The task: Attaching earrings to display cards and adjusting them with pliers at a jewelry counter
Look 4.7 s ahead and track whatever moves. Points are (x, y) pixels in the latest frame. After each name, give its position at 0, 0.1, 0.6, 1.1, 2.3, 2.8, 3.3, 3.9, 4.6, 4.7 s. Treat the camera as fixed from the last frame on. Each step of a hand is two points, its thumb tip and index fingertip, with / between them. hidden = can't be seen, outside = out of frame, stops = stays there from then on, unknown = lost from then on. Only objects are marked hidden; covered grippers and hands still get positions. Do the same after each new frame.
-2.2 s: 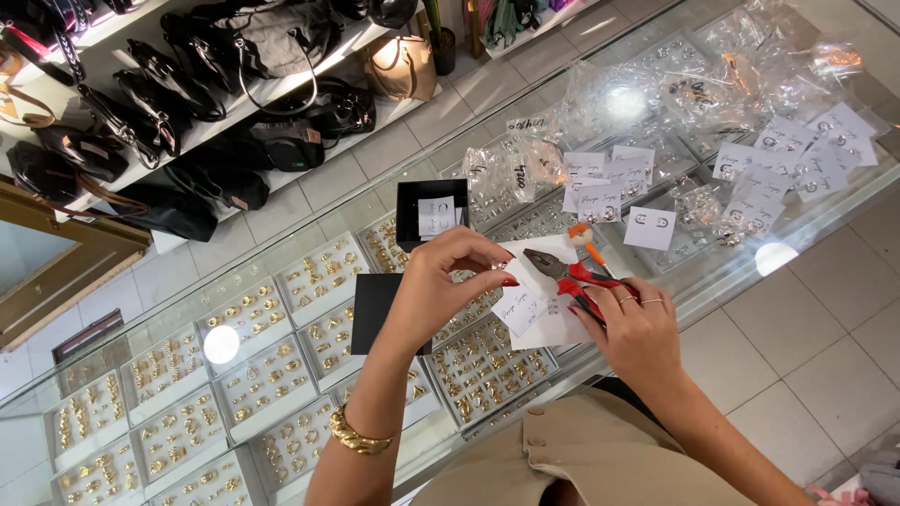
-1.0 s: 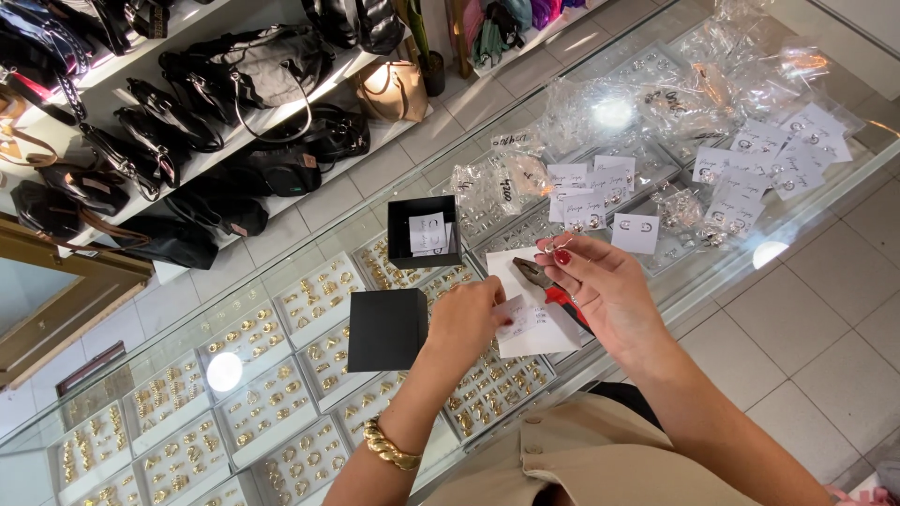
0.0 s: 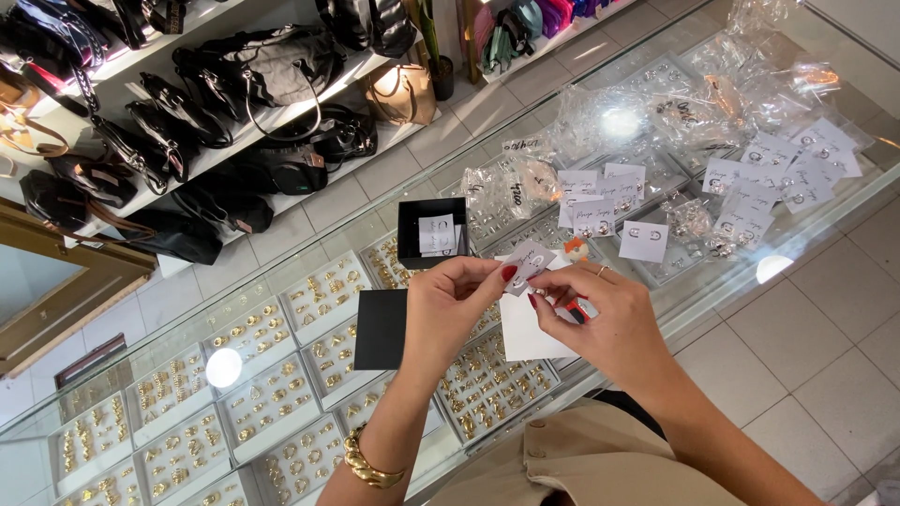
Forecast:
white earring display card: (526, 266) (527, 266) (529, 264) (549, 273) (535, 295) (434, 240) (525, 268) (529, 311) (500, 254) (498, 254)
silver hoop earring: (536, 291) (537, 293) (536, 287) (537, 295) (519, 313) (434, 266) (515, 304) (511, 321) (499, 282) (504, 282)
silver hoop earring: hidden hidden hidden hidden hidden hidden (519, 278) (530, 292) (549, 269) (541, 269)
left hand: (514, 271)/(507, 266) (513, 270)/(509, 266) (516, 279)/(518, 274) (530, 298)/(534, 295) (502, 319)/(512, 308) (424, 248)/(400, 208) (509, 286)/(518, 274) (519, 291)/(528, 291) (494, 269)/(496, 242) (498, 269)/(485, 225)
right hand: (532, 299)/(536, 285) (533, 299)/(537, 287) (549, 292)/(543, 283) (554, 292)/(552, 293) (523, 324)/(532, 307) (456, 339)/(455, 332) (520, 285)/(523, 264) (527, 292)/(522, 278) (563, 266)/(564, 262) (553, 276)/(553, 266)

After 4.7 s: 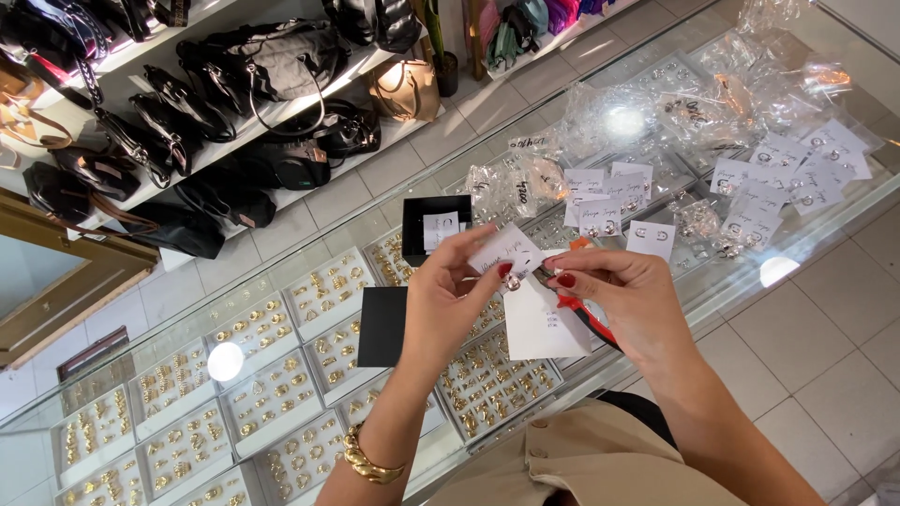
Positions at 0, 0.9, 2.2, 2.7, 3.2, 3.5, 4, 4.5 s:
white earring display card: (506, 254) (548, 288) (573, 330) (564, 367) (563, 389) (566, 391) (570, 363) (542, 277)
silver hoop earring: (512, 282) hidden (572, 313) (557, 345) (543, 379) (546, 381) (551, 360) (532, 304)
silver hoop earring: (548, 270) (561, 271) hidden hidden (554, 368) (558, 369) (562, 344) (560, 292)
left hand: (505, 270)/(493, 225) (540, 306)/(544, 306) (547, 355)/(548, 348) (546, 355)/(528, 305) (549, 358)/(544, 332) (553, 357)/(548, 336) (540, 334)/(550, 300) (517, 298)/(519, 296)
right hand: (561, 277)/(560, 267) (566, 291)/(596, 275) (586, 311)/(633, 303) (580, 336)/(627, 334) (561, 365)/(627, 369) (567, 366)/(634, 371) (573, 337)/(637, 333) (565, 294)/(615, 284)

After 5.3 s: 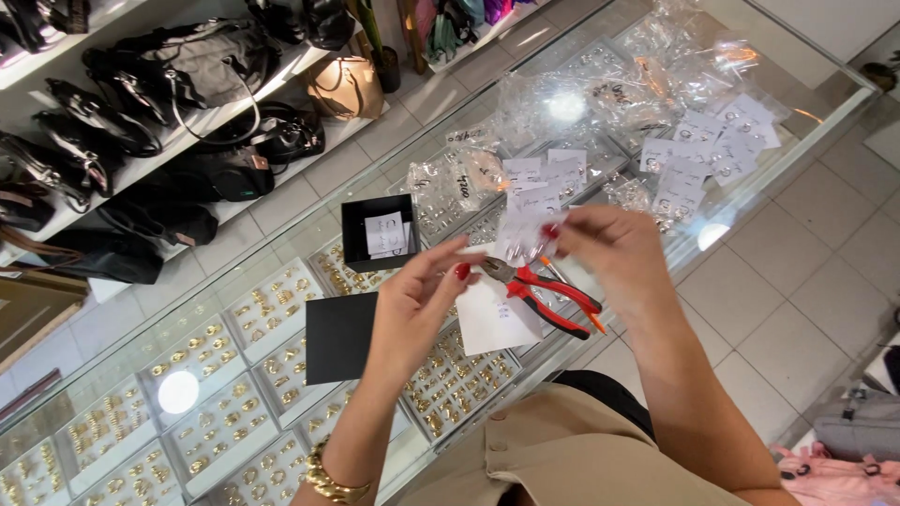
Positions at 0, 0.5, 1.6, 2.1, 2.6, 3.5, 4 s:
red-handled pliers: (523, 284) (523, 284) (511, 275) (536, 269) (544, 264) stops
white earring display card: (526, 235) (588, 202) (577, 191) stops
white earring display card: hidden (379, 231) (396, 228) (389, 228) (388, 203) (498, 280) (495, 278)
orange pen with topper: (568, 291) (568, 291) (568, 291) (549, 247) (582, 256) stops
left hand: (467, 269)/(469, 239) (392, 265)/(393, 263) (392, 240)/(368, 233) (380, 236)/(371, 227) (387, 224)/(378, 230) (508, 316)/(492, 265) (510, 326)/(489, 266)
right hand: (550, 230)/(552, 219) (598, 201)/(603, 187) (523, 326)/(528, 273) (548, 292)/(544, 264) (518, 301)/(513, 289) (518, 303)/(519, 302) (517, 305)/(523, 306)

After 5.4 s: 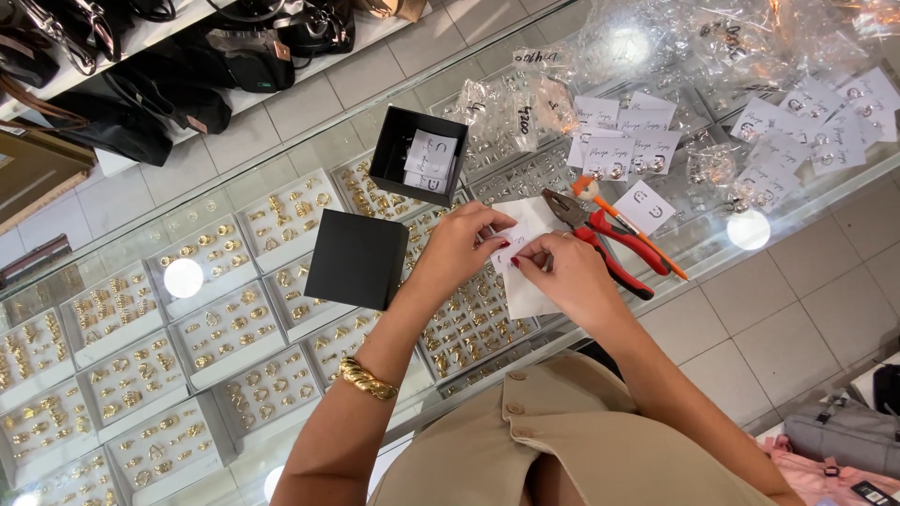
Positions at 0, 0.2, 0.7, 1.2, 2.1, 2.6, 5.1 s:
small clear bag of silver earrings: (712, 164) (712, 164) (712, 164) (712, 164) (781, 146) (606, 211) (478, 255)
left hand: (501, 242)/(509, 226) (501, 242)/(511, 226) (507, 245)/(516, 227) (515, 245)/(526, 224) (595, 242)/(602, 222) (628, 265)/(583, 163) (483, 266)/(472, 274)
right hand: (518, 262)/(523, 261) (515, 263)/(525, 263) (556, 256)/(562, 246) (743, 226)/(785, 185) (803, 149)/(825, 122) (659, 222)/(649, 187) unknown

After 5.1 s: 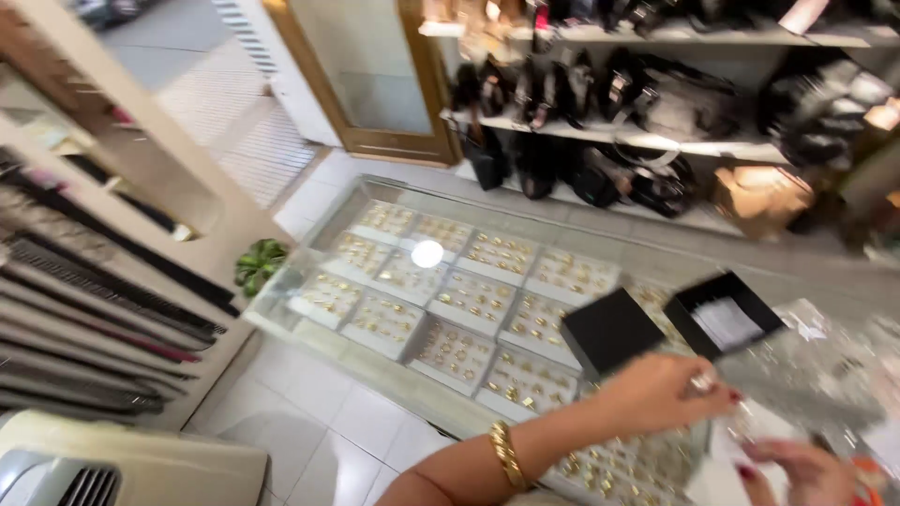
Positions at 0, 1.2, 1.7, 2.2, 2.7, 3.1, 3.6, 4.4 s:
small clear bag of silver earrings: (720, 398) (714, 392) (732, 408) (728, 410) (699, 340) (697, 343) (708, 351) (707, 357)
left hand: (731, 401)/(703, 405) (737, 385)/(697, 388) (755, 404)/(718, 408) (752, 404)/(713, 409) (722, 330)/(719, 353) (708, 328)/(728, 347) (734, 392)/(730, 358) (715, 371)/(736, 363)

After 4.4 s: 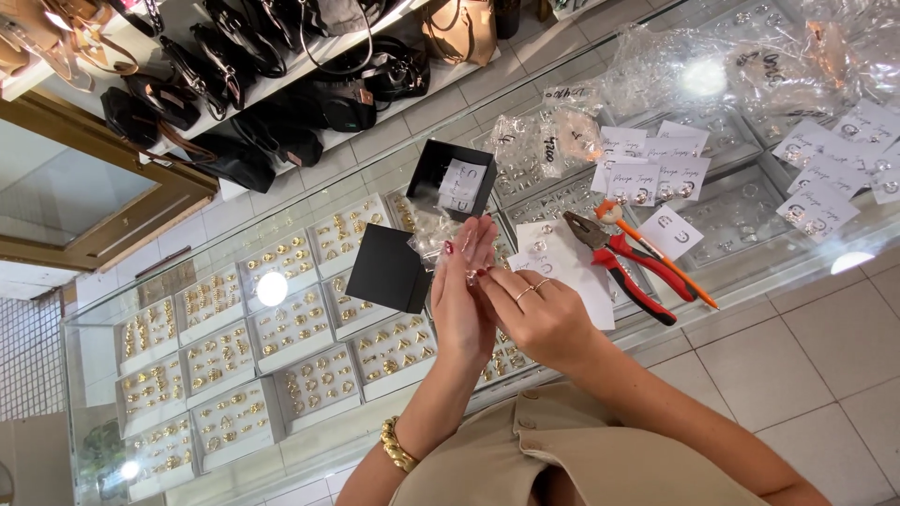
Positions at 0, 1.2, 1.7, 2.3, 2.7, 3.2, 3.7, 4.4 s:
small clear bag of silver earrings: (444, 240) (443, 215) (453, 215) (498, 231) (444, 209) (474, 222) (446, 222) (455, 261)
left hand: (454, 249)/(471, 223) (450, 233)/(475, 229) (451, 236)/(487, 231) (478, 243)/(496, 246) (460, 237)/(459, 206) (484, 256)/(488, 219) (465, 249)/(468, 220) (436, 247)/(468, 276)
right hand: (488, 286)/(485, 280) (485, 281)/(489, 275) (500, 270)/(474, 269) (491, 274)/(474, 270) (486, 284)/(479, 268) (493, 271)/(474, 266) (500, 282)/(486, 266) (526, 235)/(521, 234)

